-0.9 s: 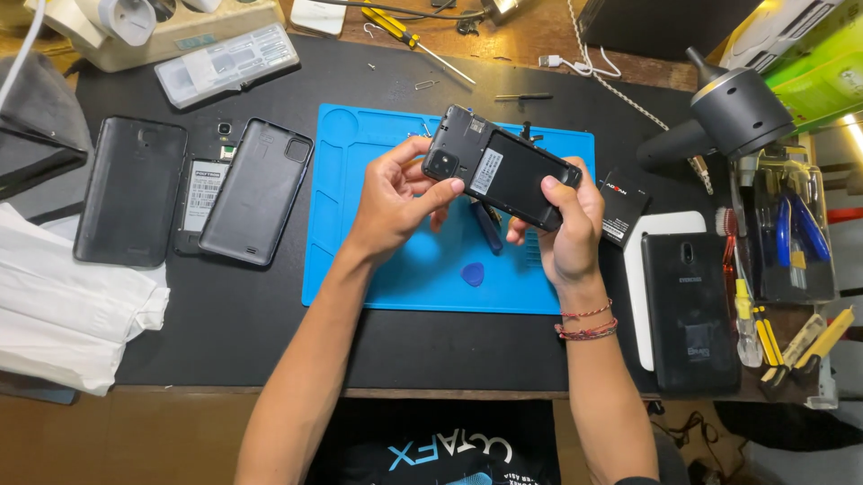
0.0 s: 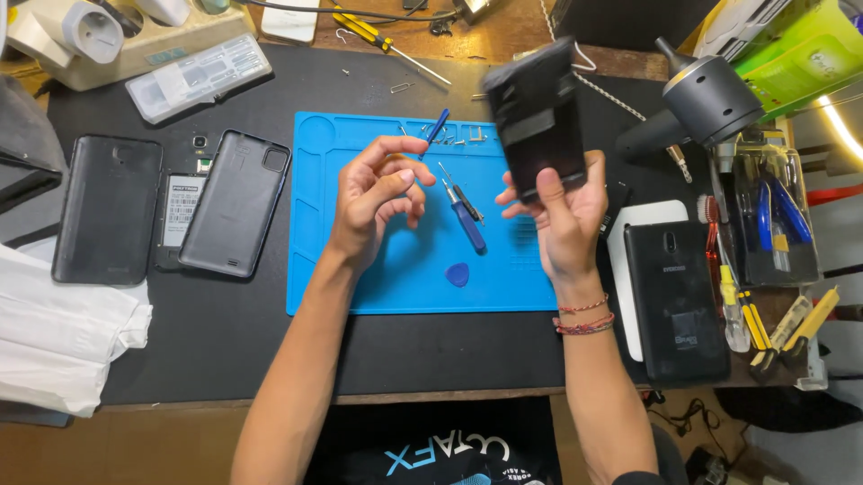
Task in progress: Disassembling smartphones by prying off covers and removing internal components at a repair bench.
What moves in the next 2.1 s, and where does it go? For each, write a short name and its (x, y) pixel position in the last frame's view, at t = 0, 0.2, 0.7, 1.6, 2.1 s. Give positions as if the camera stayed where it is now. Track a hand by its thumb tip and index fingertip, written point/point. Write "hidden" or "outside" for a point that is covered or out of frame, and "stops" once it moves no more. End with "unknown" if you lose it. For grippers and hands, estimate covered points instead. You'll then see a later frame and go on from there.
black smartphone with back cover removed: (537, 119) (463, 149) (455, 175) (470, 182) (529, 143)
left hand: (412, 171)/(424, 147) (416, 174)/(423, 146) (424, 167)/(421, 164) (414, 173)/(421, 140) (403, 172)/(426, 131)
right hand: (547, 166)/(553, 161) (496, 187)/(506, 184) (492, 192)/(480, 190) (493, 190)/(489, 180) (548, 178)/(541, 158)

